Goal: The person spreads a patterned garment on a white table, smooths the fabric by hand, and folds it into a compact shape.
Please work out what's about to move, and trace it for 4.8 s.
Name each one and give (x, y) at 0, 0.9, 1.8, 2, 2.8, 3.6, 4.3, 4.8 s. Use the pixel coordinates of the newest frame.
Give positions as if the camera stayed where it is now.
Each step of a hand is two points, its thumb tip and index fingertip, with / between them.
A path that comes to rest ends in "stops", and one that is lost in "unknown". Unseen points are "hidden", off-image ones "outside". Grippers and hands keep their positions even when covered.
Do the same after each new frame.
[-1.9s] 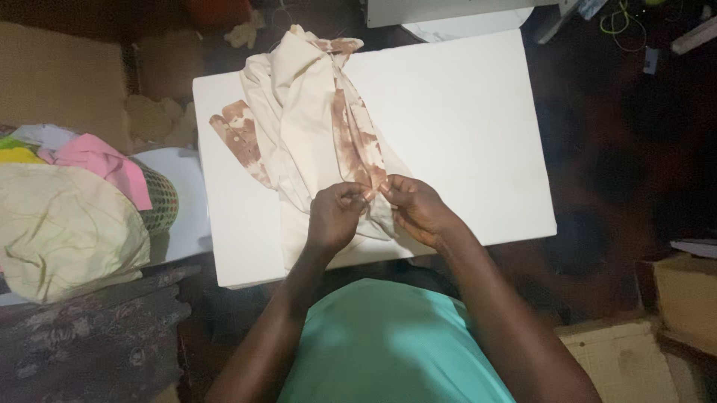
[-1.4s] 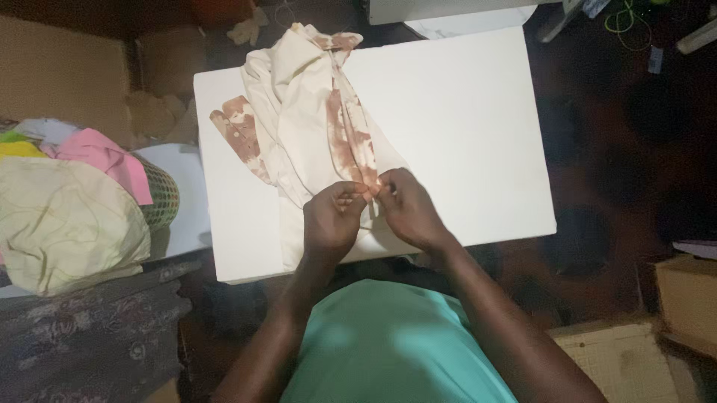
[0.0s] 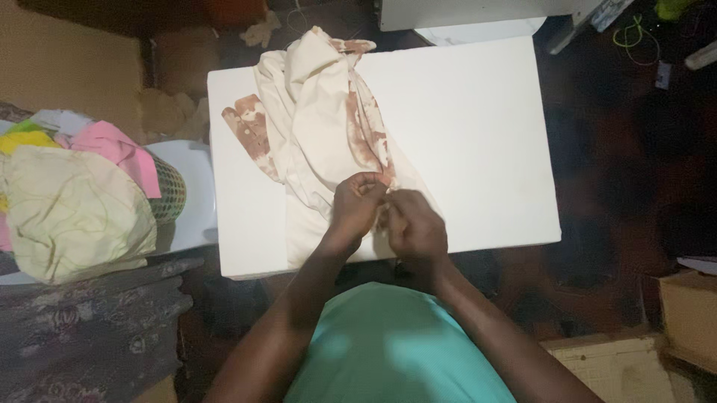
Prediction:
left hand: (384, 185)/(387, 181) (381, 192)/(367, 174) (378, 190)/(371, 181) (375, 188)/(375, 185) (371, 195)/(372, 188) (377, 206)/(378, 206) (351, 182)/(341, 181) (360, 191)/(352, 200)
right hand: (393, 210)/(387, 195) (391, 198)/(395, 194) (393, 196)/(395, 189) (392, 198)/(393, 190) (387, 198)/(386, 191) (385, 192)/(385, 190) (380, 187)/(383, 182) (377, 188)/(385, 186)

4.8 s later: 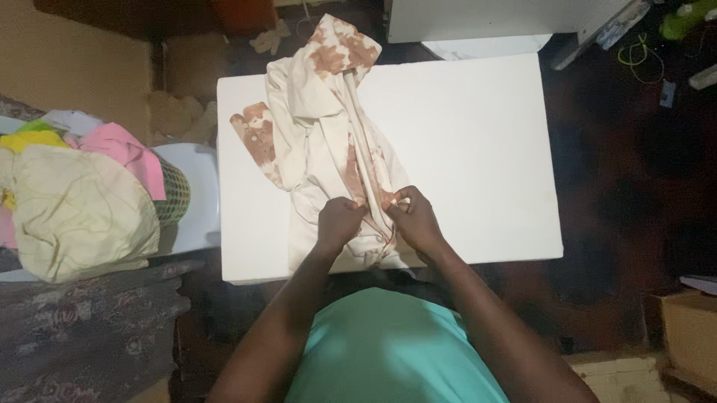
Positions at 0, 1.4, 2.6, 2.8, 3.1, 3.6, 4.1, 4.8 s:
left hand: (366, 206)/(357, 214) (377, 213)/(372, 207) (364, 220)/(357, 213) (369, 221)/(366, 213) (368, 221)/(365, 218) (375, 209)/(377, 208) (380, 201)/(389, 206) (377, 205)/(384, 207)
right hand: (384, 204)/(391, 202) (388, 210)/(385, 206) (388, 214)/(393, 209) (384, 216)/(390, 212) (386, 219)/(388, 215) (384, 222)/(387, 209) (393, 216)/(394, 207) (388, 213)/(390, 209)

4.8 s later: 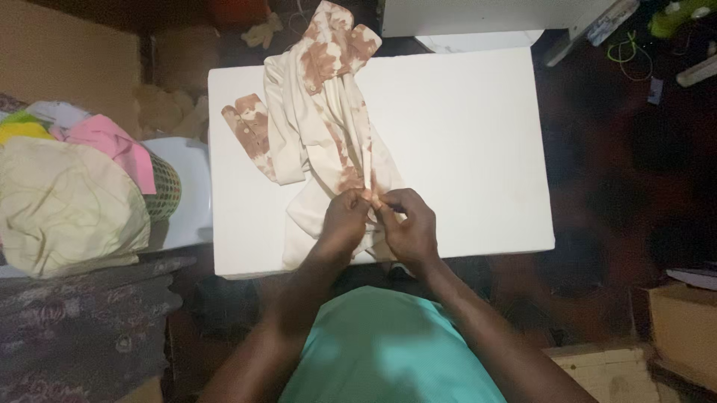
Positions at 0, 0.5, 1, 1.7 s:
left hand: (368, 198)/(375, 200) (364, 210)/(365, 209) (380, 224)/(377, 223) (348, 182)/(346, 179)
right hand: (378, 205)/(380, 201) (382, 213)/(380, 216) (359, 180)/(369, 182) (366, 187)/(375, 185)

